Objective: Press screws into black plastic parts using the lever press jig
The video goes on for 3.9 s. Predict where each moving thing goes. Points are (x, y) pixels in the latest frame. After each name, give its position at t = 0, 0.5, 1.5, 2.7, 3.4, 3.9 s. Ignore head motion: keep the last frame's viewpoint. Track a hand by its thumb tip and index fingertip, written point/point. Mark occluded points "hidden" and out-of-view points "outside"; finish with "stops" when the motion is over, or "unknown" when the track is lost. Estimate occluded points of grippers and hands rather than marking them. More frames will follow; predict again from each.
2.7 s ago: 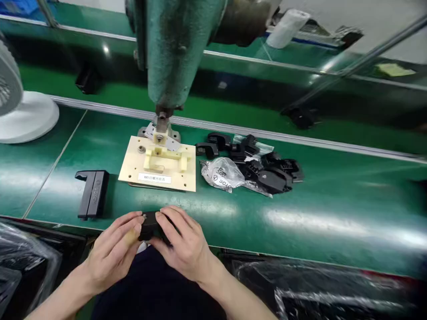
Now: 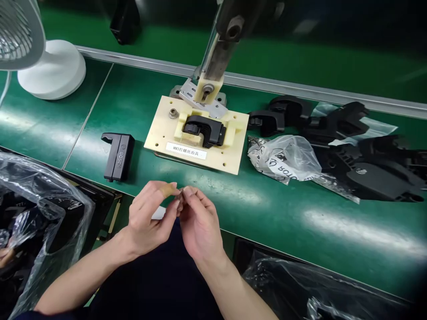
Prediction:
small metal screw: (181, 195) (172, 197) hidden (199, 107) (200, 103) (200, 103)
left hand: (175, 198)/(182, 184) (170, 193)/(162, 173) (160, 163)/(156, 140) (200, 102)/(203, 62) (202, 100)/(199, 57) (203, 100)/(195, 51)
right hand: (185, 186)/(184, 199) (178, 196)/(175, 200) (202, 146)/(197, 149) (205, 103)/(199, 113) stops

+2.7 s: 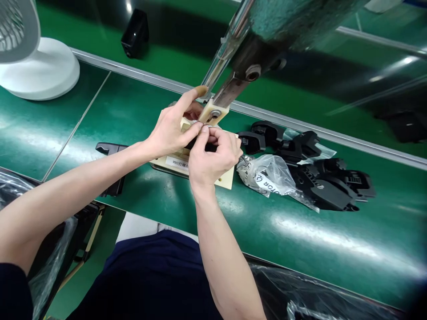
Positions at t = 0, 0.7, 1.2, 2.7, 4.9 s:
left hand: (206, 123)/(211, 88) (208, 121)/(209, 83) (209, 121)/(206, 77) (197, 122)/(200, 76) (87, 198)/(71, 182)

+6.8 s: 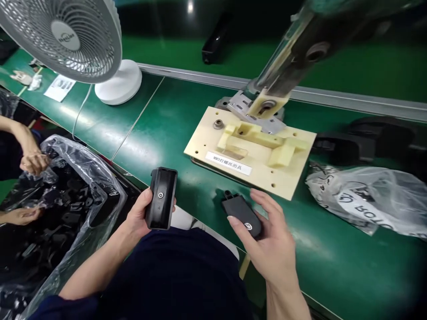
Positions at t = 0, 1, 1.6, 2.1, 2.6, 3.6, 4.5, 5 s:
black plastic clamp part: (242, 216) (186, 261) (168, 259) (161, 256) (158, 258) (167, 245) (196, 259) (244, 250)
black Bosch plastic housing: (161, 198) (141, 244) (144, 261) (144, 271) (145, 272) (149, 263) (162, 245) (188, 215)
left hand: (151, 185)/(168, 184) (148, 233)/(155, 238) (155, 251)/(153, 252) (156, 248)/(153, 265) (152, 240)/(151, 260) (156, 243)/(155, 255) (163, 255)/(157, 228) (188, 231)/(182, 193)
right hand: (233, 213)/(243, 195) (186, 271)/(172, 265) (165, 269)/(169, 270) (175, 257)/(175, 261) (168, 267)/(168, 275) (159, 257)/(169, 257) (176, 276)/(182, 230) (302, 261)/(236, 212)

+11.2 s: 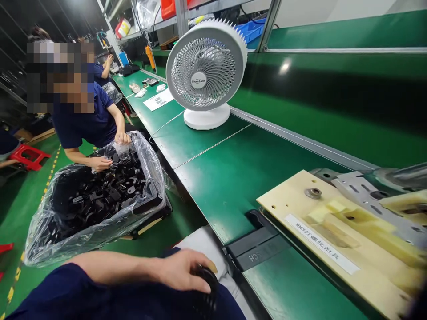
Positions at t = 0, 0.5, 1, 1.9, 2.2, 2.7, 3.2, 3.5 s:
black Bosch plastic housing: (255, 248) (255, 248) (255, 248) (255, 248) (255, 248) (255, 248) (255, 248) (270, 270)
black plastic clamp part: (206, 289) outside outside outside outside (391, 261) (419, 276) (406, 268)
left hand: (215, 293)/(219, 278) (199, 304)/(205, 294) (194, 311)/(213, 308) outside (237, 281)/(272, 288) (222, 267)/(246, 271) (246, 264)/(281, 277) (283, 244)/(320, 255)

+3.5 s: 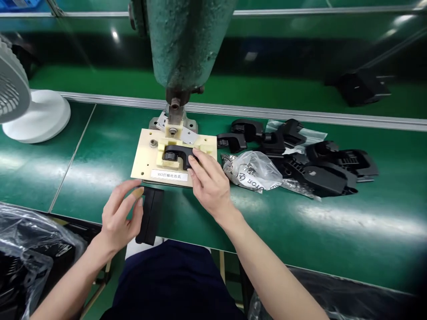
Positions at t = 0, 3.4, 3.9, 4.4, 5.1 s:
black Bosch plastic housing: (150, 215) (95, 189) stops
small metal screw: hidden hidden (197, 210) (193, 209) (214, 215)
left hand: (139, 197)/(149, 190) (192, 203)/(197, 201) (192, 206)/(190, 198) (191, 209)/(196, 201) (211, 214)/(213, 200)
right hand: (192, 169)/(184, 155) (244, 182)/(235, 184) (204, 206)/(201, 210) (195, 211)/(191, 212) (217, 218)/(211, 208)

